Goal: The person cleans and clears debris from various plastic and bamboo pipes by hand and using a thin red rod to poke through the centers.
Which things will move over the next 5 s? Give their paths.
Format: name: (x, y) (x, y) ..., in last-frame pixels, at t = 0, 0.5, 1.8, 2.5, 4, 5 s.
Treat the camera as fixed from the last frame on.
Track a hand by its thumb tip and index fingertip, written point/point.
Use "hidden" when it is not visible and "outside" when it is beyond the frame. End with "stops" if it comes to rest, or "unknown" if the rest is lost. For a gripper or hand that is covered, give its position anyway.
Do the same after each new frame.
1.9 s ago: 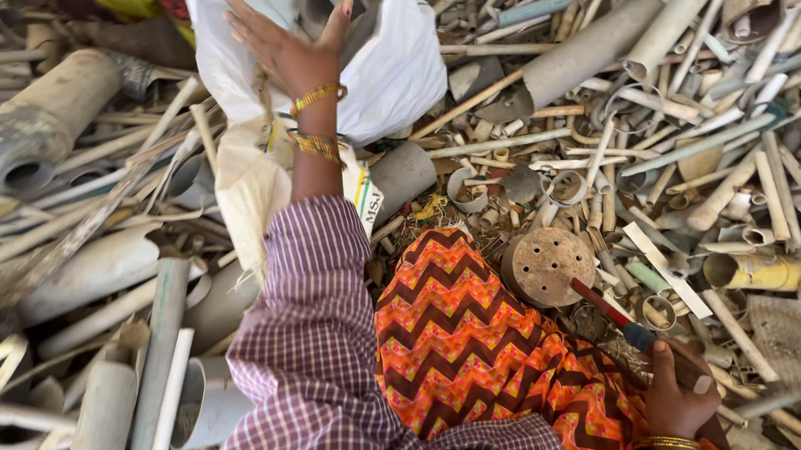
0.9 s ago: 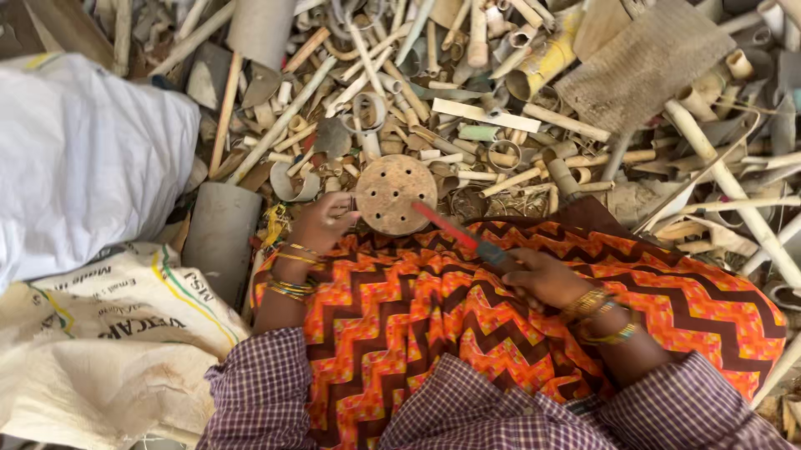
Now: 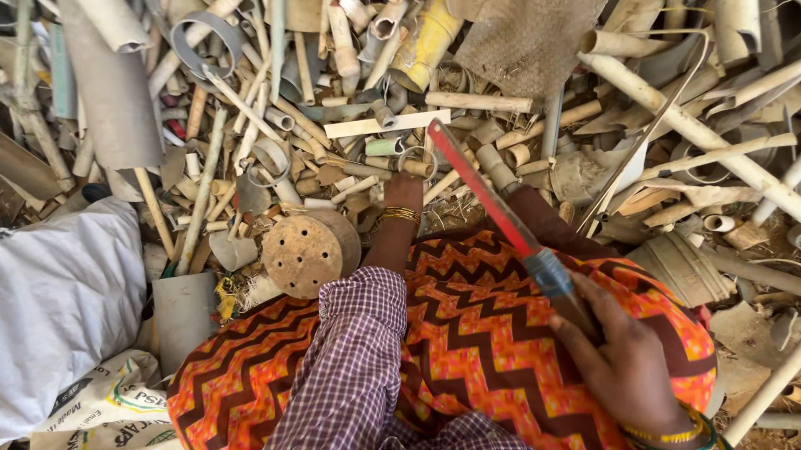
red-bladed knife with blue-wrapped handle: (522, 240) (527, 247) (316, 277) (316, 277) (322, 273) (322, 268)
short beige plastic pipe ring: (417, 162) (380, 194) (314, 247) (316, 257) (321, 255) (320, 251)
left hand: (416, 186)/(416, 185) (376, 205)/(369, 200) (289, 250)/(292, 248) (299, 264)/(296, 257) (315, 267)/(310, 263) (312, 268)/(309, 254)
right hand: (555, 320)/(577, 277) (558, 318)/(569, 276) (342, 311)/(336, 272) (346, 315)/(340, 277) (339, 304)/(348, 275) (351, 313)/(346, 270)

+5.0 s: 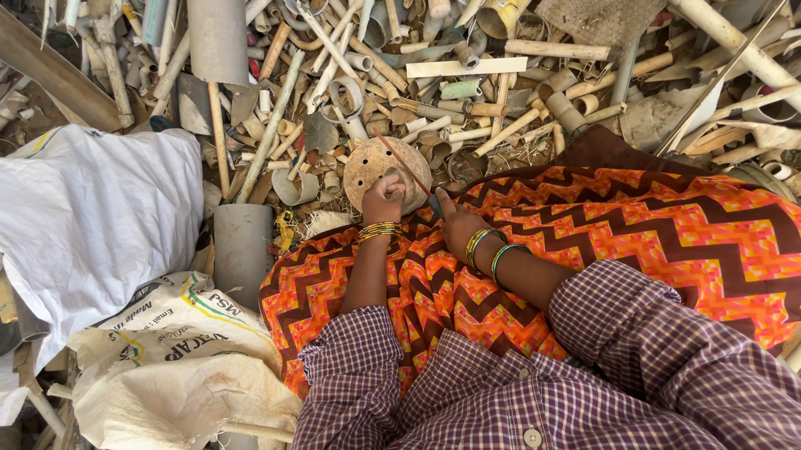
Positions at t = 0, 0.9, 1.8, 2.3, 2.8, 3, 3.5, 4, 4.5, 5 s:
red-bladed knife with blue-wrapped handle: (419, 183) (411, 182) (405, 188) (403, 188) (402, 185) (402, 189) (411, 184) (406, 185) stops
left hand: (399, 190)/(395, 176) (410, 199)/(401, 193) (400, 194)/(398, 184) (399, 194)/(395, 187) (401, 194)/(396, 187) (398, 192)/(394, 184) stops

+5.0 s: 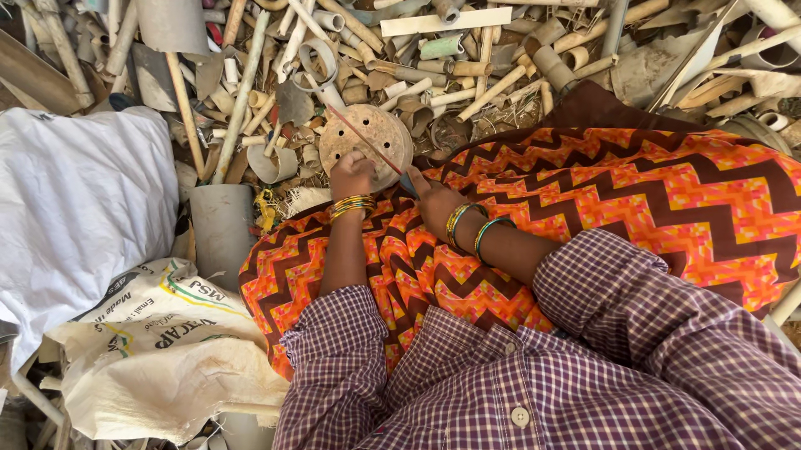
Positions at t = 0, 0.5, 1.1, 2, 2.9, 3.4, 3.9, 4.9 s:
left hand: (371, 161)/(371, 157) (372, 159)/(376, 164) (375, 163)/(378, 161) (374, 164)/(377, 161) (367, 160)/(372, 159) (365, 160)/(369, 161) (360, 159)/(363, 158) (353, 159)/(354, 159)

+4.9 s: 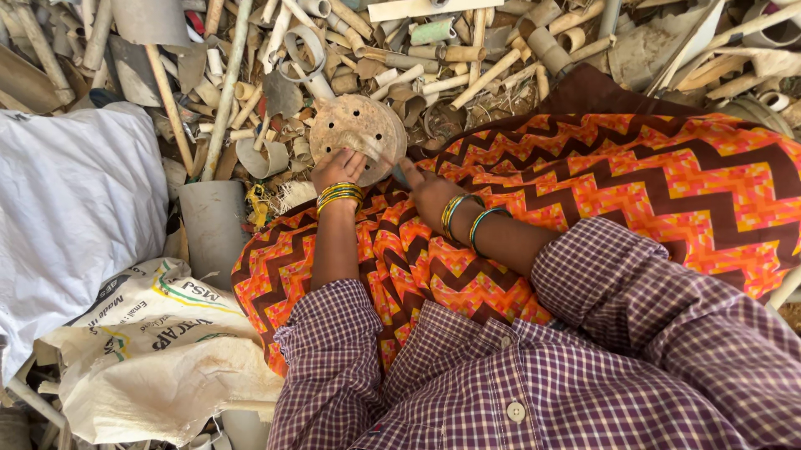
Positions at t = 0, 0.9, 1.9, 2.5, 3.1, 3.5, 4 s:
red-bladed knife with blue-wrapped handle: (378, 153) (380, 150) (380, 154) (383, 155) (380, 171) (387, 169) (380, 169)
left hand: (345, 150)/(346, 150) (338, 148)/(341, 148) (334, 146)/(336, 146) (333, 145)/(337, 144) (331, 144)/(335, 143) (330, 144)/(333, 146) (336, 143)/(340, 142)

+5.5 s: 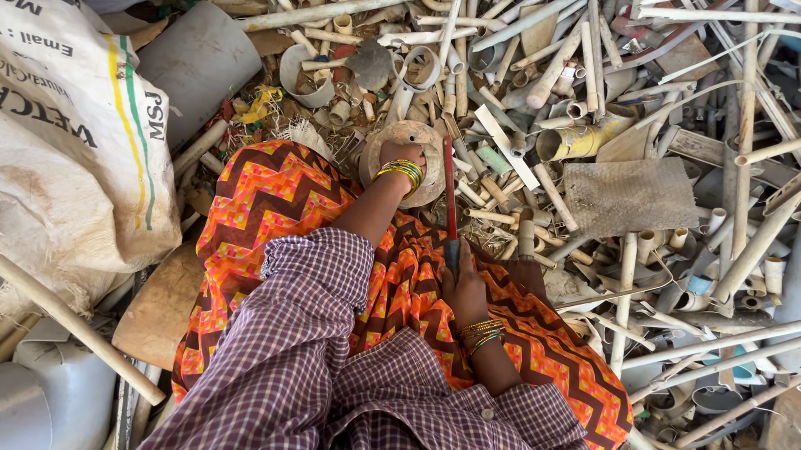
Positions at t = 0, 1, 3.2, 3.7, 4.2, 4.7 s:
red-bladed knife with blue-wrapped handle: (451, 225) (441, 226) (489, 231) (448, 221) (454, 220) (472, 211)
short beige plastic pipe ring: (408, 151) (407, 152) (436, 186) (417, 180) (428, 176) (432, 180)
left hand: (414, 140)/(423, 144) (421, 144)/(423, 150) (427, 169)/(428, 167) (411, 147)/(406, 176) (419, 146)/(409, 173) (424, 150)/(416, 175)
right hand: (443, 268)/(465, 238) (438, 270)/(459, 239) (468, 264)/(491, 251) (442, 261)/(460, 230) (446, 252)/(466, 225) (456, 250)/(476, 228)

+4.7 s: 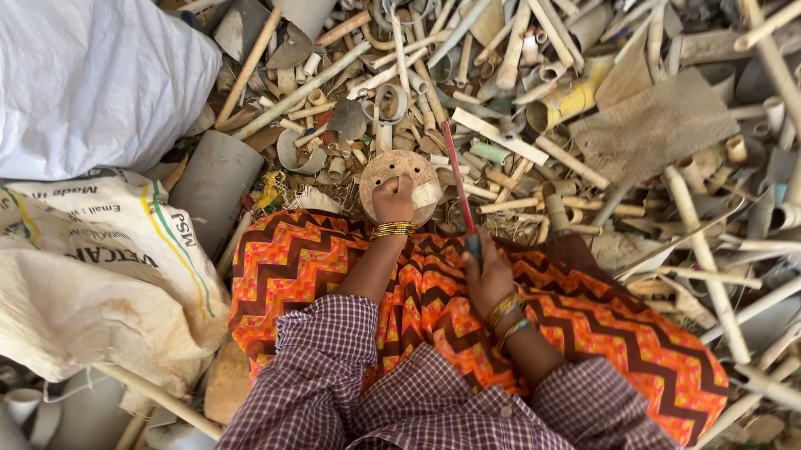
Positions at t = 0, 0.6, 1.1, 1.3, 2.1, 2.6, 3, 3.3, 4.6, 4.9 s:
red-bladed knife with blue-wrapped handle: (466, 210) (476, 211) (462, 223) (484, 208) (462, 216) (457, 215) (451, 223) (451, 224) (456, 224) (449, 228)
short beige plastic pipe ring: (425, 194) (433, 193) (432, 200) (426, 192) (439, 188) (444, 189) (439, 189) (440, 190) stops
left hand: (407, 170)/(409, 195) (413, 171)/(414, 196) (416, 176)/(413, 203) (404, 169)/(412, 190) (435, 179)/(441, 173) (423, 170)/(448, 172) (419, 169)/(442, 168) (424, 167)/(440, 164) (418, 163)/(437, 162) (414, 164)/(427, 162)

